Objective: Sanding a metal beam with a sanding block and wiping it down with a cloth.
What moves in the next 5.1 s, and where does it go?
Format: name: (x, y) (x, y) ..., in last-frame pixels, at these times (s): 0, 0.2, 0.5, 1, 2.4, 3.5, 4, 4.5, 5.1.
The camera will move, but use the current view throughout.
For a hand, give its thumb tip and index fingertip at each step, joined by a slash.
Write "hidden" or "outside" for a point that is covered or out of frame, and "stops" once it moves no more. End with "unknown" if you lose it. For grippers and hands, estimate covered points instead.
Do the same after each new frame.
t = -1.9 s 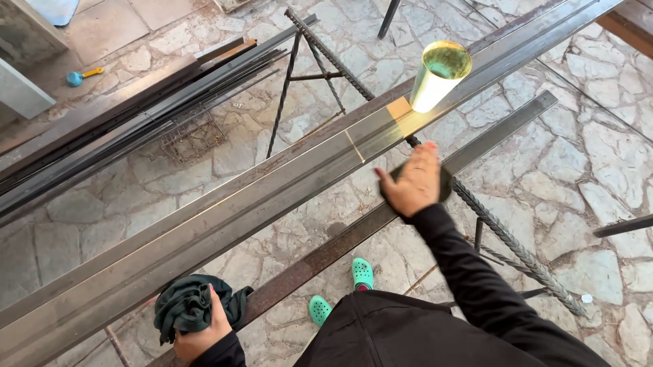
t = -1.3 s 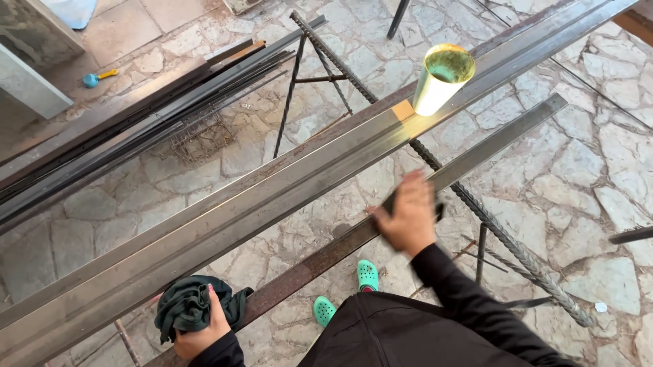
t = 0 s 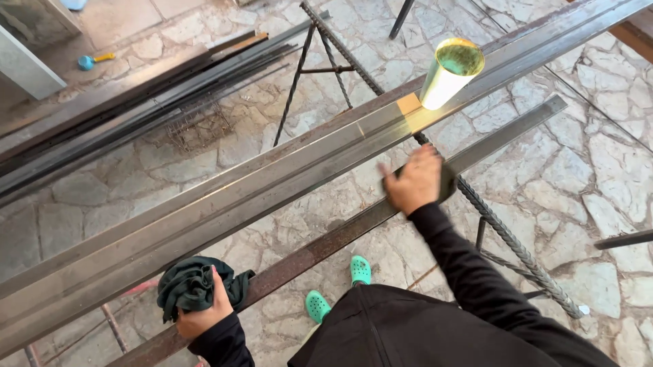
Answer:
dark sanding pad: (420, 180) (415, 206) (415, 203) (428, 190) (390, 216) (382, 217) (362, 208) (374, 221) (375, 217)
right hand: (375, 172)/(418, 149) (370, 202)/(408, 173) (374, 192)/(413, 163) (382, 189)/(424, 161) (337, 228)/(381, 183) (326, 236)/(359, 192) (311, 232)/(344, 183) (324, 249)/(351, 193) (329, 228)/(361, 182)

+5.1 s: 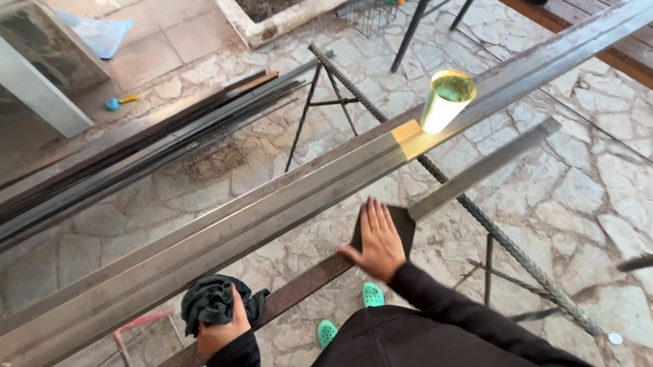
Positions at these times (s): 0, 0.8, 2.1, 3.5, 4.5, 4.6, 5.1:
dark sanding pad: (384, 230) (413, 219) (431, 200) (457, 192) (430, 211) (438, 204) (437, 194)
right hand: (340, 242)/(369, 198) (367, 224)/(400, 188) (389, 197)/(422, 169) (417, 187)/(446, 162) (389, 209)/(419, 181) (396, 209)/(426, 179) (391, 193)/(424, 171)

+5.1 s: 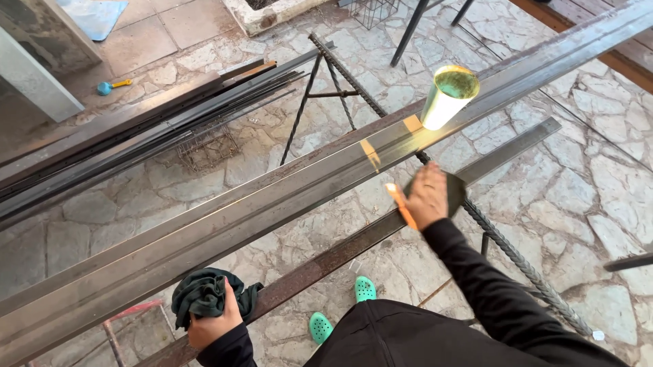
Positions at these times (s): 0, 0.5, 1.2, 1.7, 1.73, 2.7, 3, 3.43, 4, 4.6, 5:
dark sanding pad: (436, 191) (410, 207) (407, 203) (411, 214) (418, 212) (406, 209) (448, 187) (448, 180) (474, 178) (469, 177) (488, 164)
right hand: (389, 188)/(423, 167) (367, 203)/(400, 174) (365, 202)/(398, 172) (365, 225)/(390, 192) (373, 216)/(398, 186) (362, 214)/(391, 179) (401, 183)/(436, 160) (406, 178)/(447, 158) (429, 170)/(468, 152) (434, 168)/(469, 147) (451, 154)/(487, 137)

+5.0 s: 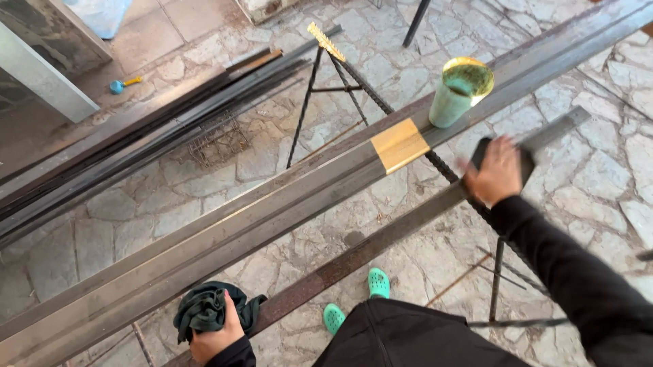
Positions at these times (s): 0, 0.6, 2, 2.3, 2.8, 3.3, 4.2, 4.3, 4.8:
dark sanding pad: (501, 165) (509, 163) (557, 121) (549, 129) (526, 145) (443, 192) (425, 201) (394, 223) (423, 206)
crumpled dark green cloth: (213, 311) (211, 314) (203, 321) (205, 318) (210, 316) (214, 311) (216, 307) stops
left hand: (226, 294)/(207, 314) (222, 296)/(205, 319) (216, 301)/(196, 322) (217, 299)/(198, 321) (220, 297)/(202, 319) (224, 293)/(207, 316) (230, 291)/(214, 310) stops
right hand: (460, 155)/(502, 134) (468, 150)/(508, 127) (529, 110)/(572, 103) (516, 120)/(558, 108) (480, 140)/(515, 119) (397, 198)/(437, 165) (385, 204)/(424, 175) (358, 230)/(387, 191) (380, 208)/(417, 176)

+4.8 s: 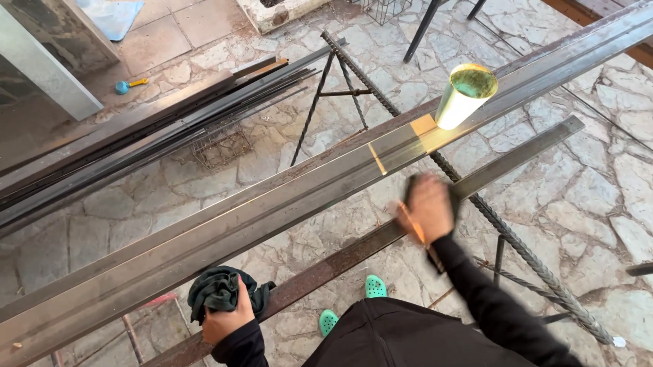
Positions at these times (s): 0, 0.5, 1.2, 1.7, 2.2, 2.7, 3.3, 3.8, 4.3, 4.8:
dark sanding pad: (430, 202) (480, 179) (442, 193) (492, 175) (484, 180) (430, 211) (443, 196) (446, 208) (410, 240) (439, 210)
right hand: (388, 202)/(424, 174) (433, 165)/(476, 149) (400, 197)/(434, 168) (450, 165)/(485, 151) (446, 168)/(475, 164) (400, 209)/(440, 180) (399, 204)/(429, 179) (397, 235)/(424, 191) (381, 270)/(396, 218) (395, 244)/(418, 197)

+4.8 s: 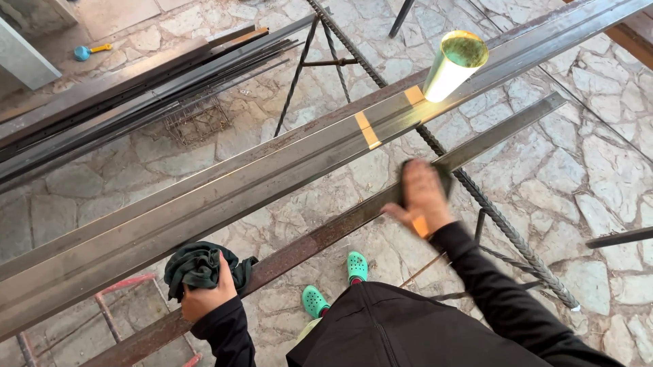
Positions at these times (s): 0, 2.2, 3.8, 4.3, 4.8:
dark sanding pad: (424, 183) (477, 142) (512, 127) (530, 115) (539, 110)
right hand: (380, 217)/(404, 170) (434, 134)/(473, 115) (470, 126)/(501, 104) (501, 110)/(530, 90) (509, 95)/(546, 89)

